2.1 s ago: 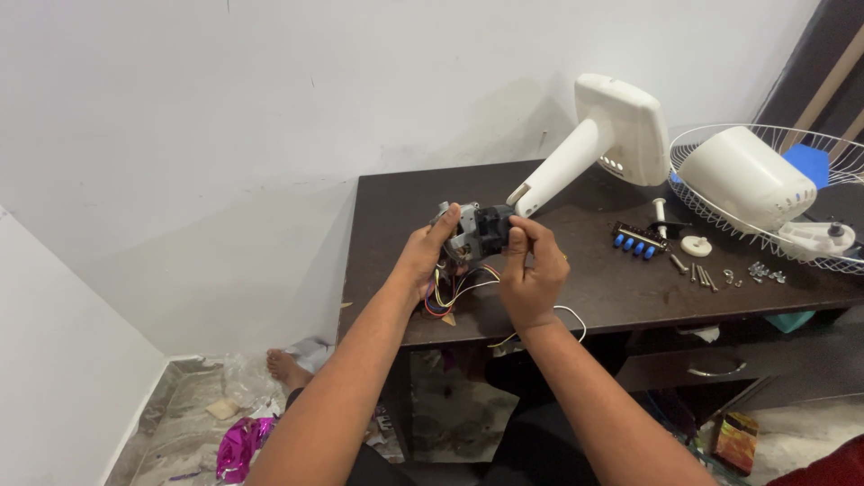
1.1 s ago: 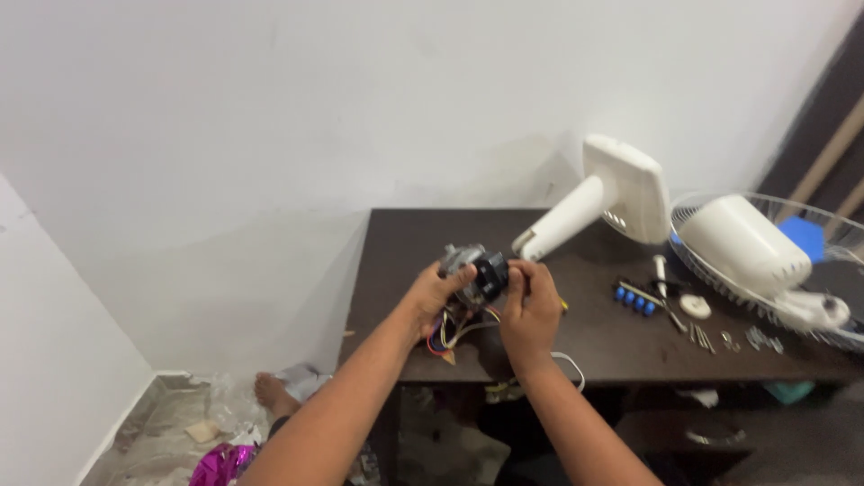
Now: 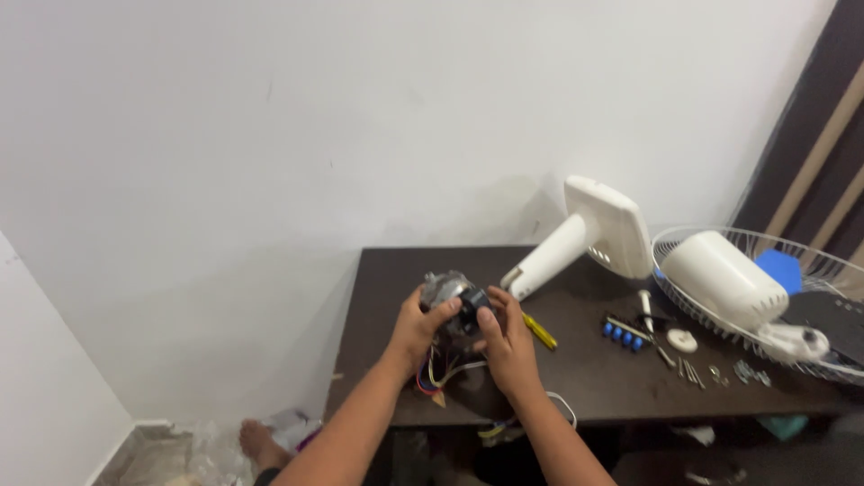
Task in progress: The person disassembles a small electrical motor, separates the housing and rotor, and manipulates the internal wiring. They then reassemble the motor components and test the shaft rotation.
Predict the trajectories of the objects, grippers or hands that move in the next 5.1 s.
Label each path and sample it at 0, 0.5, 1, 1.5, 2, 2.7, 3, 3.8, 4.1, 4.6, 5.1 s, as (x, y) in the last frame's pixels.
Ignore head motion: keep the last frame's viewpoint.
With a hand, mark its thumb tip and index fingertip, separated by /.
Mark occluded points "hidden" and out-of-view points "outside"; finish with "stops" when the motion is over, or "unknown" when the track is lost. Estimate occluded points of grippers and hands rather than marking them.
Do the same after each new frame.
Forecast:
fan motor with black gearbox and wires: (454, 302) (466, 306) (466, 305) (476, 306) (474, 315) (476, 313) (475, 309) (474, 314) (474, 319) (467, 313) (495, 312)
left hand: (456, 301)/(453, 288) (466, 307)/(451, 290) (468, 318)/(456, 296) (463, 310)/(471, 291) (463, 313)/(460, 292) (458, 338)/(464, 280) (459, 346)/(460, 271) (444, 349)/(464, 270) (439, 349)/(465, 273) (435, 285)/(451, 269) (463, 341)/(477, 287)
right hand: (485, 311)/(488, 293) (494, 318)/(474, 296) (495, 326)/(479, 294) (482, 323)/(498, 288) (457, 336)/(505, 286) (458, 347)/(504, 280) (459, 352)/(508, 277) (452, 367)/(503, 282) (448, 367)/(501, 290) (441, 358)/(499, 284) (466, 346)/(530, 283)

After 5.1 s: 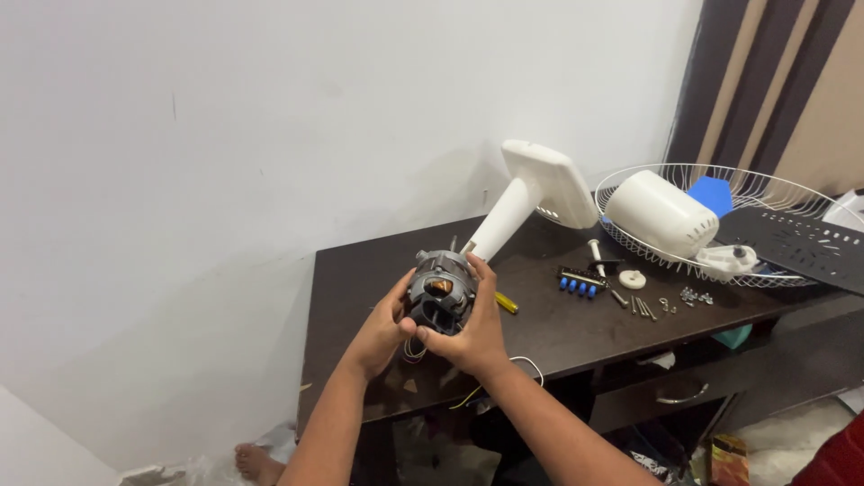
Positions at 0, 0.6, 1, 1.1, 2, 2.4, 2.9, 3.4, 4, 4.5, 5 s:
fan motor with black gearbox and wires: (440, 290) (432, 291) (425, 290) (424, 289) (353, 270) (354, 270) (373, 273) (385, 272) (371, 318) stops
white oscillation knob with black cover: (598, 259) (598, 259) (598, 259) (598, 259) (598, 259) (597, 266) (544, 216) (391, 265) (359, 334) (355, 348) (365, 343)
left hand: (406, 326)/(424, 268) (418, 322)/(420, 277) (414, 305)/(413, 274) (412, 304)/(412, 273) (304, 282)/(360, 252) (308, 278)/(361, 256) (365, 284)/(376, 251) (391, 313)/(368, 253) (359, 392)/(347, 284) (367, 389)/(346, 283) (374, 379)/(344, 283)
right hand: (415, 330)/(470, 254) (419, 335)/(470, 252) (405, 330)/(452, 259) (407, 329)/(448, 261) (620, 257)/(597, 242) (610, 267)/(592, 250) (558, 228)/(556, 210) (406, 277)/(394, 256) (376, 368)/(355, 333) (367, 384)/(346, 350) (390, 378)/(366, 343)

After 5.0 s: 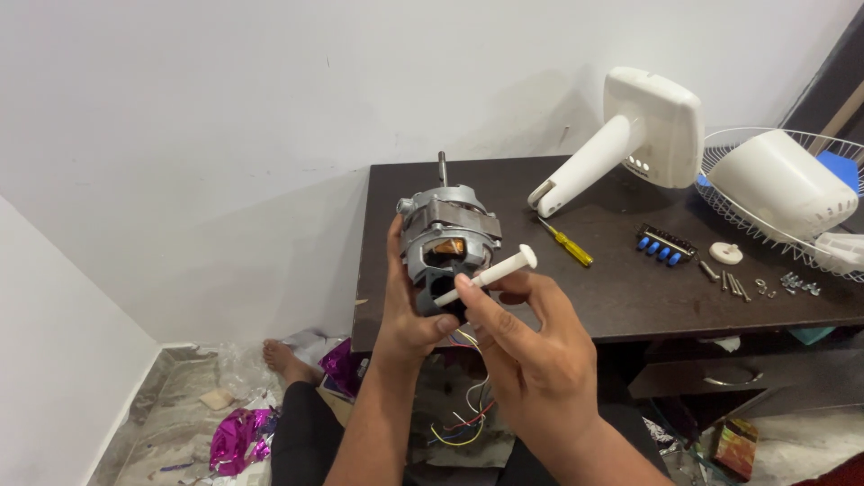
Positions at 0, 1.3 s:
fan motor with black gearbox and wires: (447, 246) (470, 260)
white oscillation knob with black cover: (486, 277) (484, 299)
left hand: (453, 320)/(416, 206) (451, 342)/(445, 215)
right hand: (474, 323)/(460, 277) (480, 325)/(500, 323)

